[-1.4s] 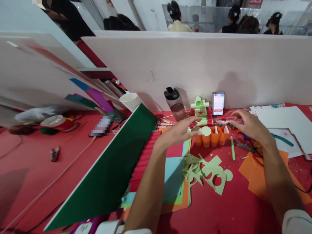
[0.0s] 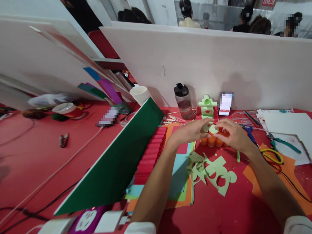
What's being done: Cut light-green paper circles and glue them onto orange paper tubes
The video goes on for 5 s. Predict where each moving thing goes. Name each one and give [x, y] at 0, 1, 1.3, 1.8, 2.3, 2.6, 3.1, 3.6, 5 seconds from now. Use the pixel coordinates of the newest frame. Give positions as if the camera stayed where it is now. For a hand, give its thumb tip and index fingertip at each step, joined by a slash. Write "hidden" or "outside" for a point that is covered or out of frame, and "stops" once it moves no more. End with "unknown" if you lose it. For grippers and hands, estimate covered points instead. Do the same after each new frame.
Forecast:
left hand: [210, 136]/[215, 123] [209, 135]/[215, 124] [209, 134]/[214, 124] [210, 134]/[214, 124] [209, 134]/[214, 124] [209, 134]/[214, 125] [210, 133]/[214, 123] [209, 134]/[214, 122] [209, 141]/[217, 137]
right hand: [215, 134]/[214, 130] [217, 132]/[215, 131] [216, 132]/[215, 132] [217, 136]/[213, 135] [217, 133]/[211, 131] [216, 133]/[211, 131] [214, 135]/[208, 132] [216, 136]/[211, 134] [231, 116]/[227, 113]

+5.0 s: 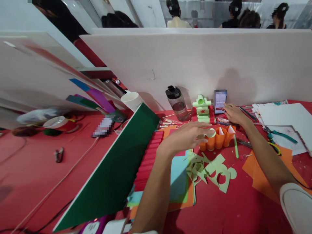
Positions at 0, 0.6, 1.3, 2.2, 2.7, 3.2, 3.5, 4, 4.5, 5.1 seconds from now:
blue hot glue gun: [244, 125] [244, 125] [244, 125] [243, 125] [251, 111] [253, 102] [248, 110] [252, 108] [258, 105] [254, 107]
row of orange paper tubes: [216, 140] [217, 141] [210, 133] stops
light-green paper circle: hidden hidden hidden hidden hidden hidden hidden [232, 150] [219, 125] [217, 125]
left hand: [205, 140]/[214, 135] [206, 138]/[213, 140] [207, 139]/[210, 120] [208, 134]/[211, 121] [214, 136]/[218, 126] [224, 169]/[227, 168] [220, 167]/[223, 169] [230, 152]/[231, 153] [226, 127]/[221, 127] [213, 125]/[219, 125]
right hand: [226, 113]/[222, 110] [223, 134]/[215, 121] [215, 135]/[208, 126] [242, 133]/[249, 135] [251, 119]/[252, 120] [248, 114]/[251, 114] [243, 120]/[245, 116] unknown

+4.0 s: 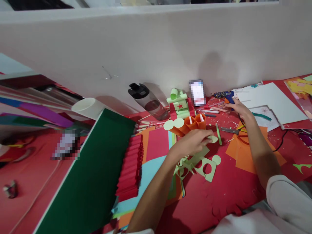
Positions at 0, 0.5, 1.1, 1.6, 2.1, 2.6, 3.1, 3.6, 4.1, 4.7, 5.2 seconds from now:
blue hot glue gun: [226, 94] [227, 90] [223, 92] [217, 97] [204, 109] [203, 109] [204, 108] [206, 106] [207, 104] [210, 103] [211, 104]
light-green paper circle: [213, 139] [190, 117] [188, 118] [171, 113] [176, 116] [177, 115] stops
left hand: [210, 141]/[212, 142] [197, 119]/[194, 119] [185, 118]/[191, 117] [173, 111]/[171, 108] [174, 115]/[175, 115] stops

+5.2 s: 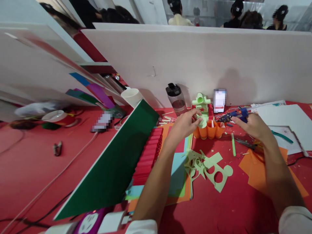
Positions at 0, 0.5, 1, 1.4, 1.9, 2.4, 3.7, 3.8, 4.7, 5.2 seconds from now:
blue hot glue gun: [237, 114] [239, 116] [238, 117] [236, 119] [234, 118] [231, 118] [229, 118] [229, 118] [234, 119] [235, 115]
right hand: [231, 117]/[239, 125] [232, 118]/[239, 125] [231, 120]/[244, 127] [229, 121]/[238, 128] [227, 121]/[235, 127] [224, 122]/[230, 128] [222, 120]/[223, 124] [222, 120]/[224, 125] [227, 122]/[230, 127] [229, 118]/[231, 122]

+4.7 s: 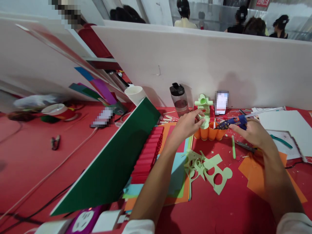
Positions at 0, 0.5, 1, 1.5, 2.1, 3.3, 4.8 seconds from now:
blue hot glue gun: [236, 122] [238, 118] [236, 118] [238, 121] [236, 119] [264, 107] hidden
light-green paper circle: [205, 118] [204, 118] [204, 118] [205, 118] [204, 118] [208, 120] [214, 126]
left hand: [203, 120]/[203, 118] [203, 120]/[203, 118] [203, 120]/[204, 118] [203, 120]/[204, 118] [203, 119]/[203, 118] [208, 116]/[207, 117] [211, 123]/[210, 124]
right hand: [230, 124]/[232, 130] [232, 121]/[233, 125] [230, 120]/[235, 128] [230, 122]/[237, 130] [230, 120]/[235, 128] [254, 118]/[254, 119] [223, 131]/[220, 118]

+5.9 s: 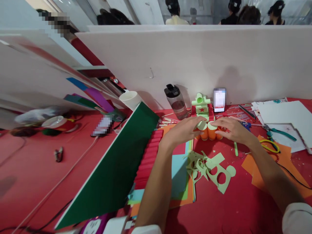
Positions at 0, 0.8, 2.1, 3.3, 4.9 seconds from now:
right hand: [215, 131]/[208, 125] [216, 131]/[209, 126] [217, 131]/[211, 124] [213, 133]/[207, 123] [238, 120]/[243, 124]

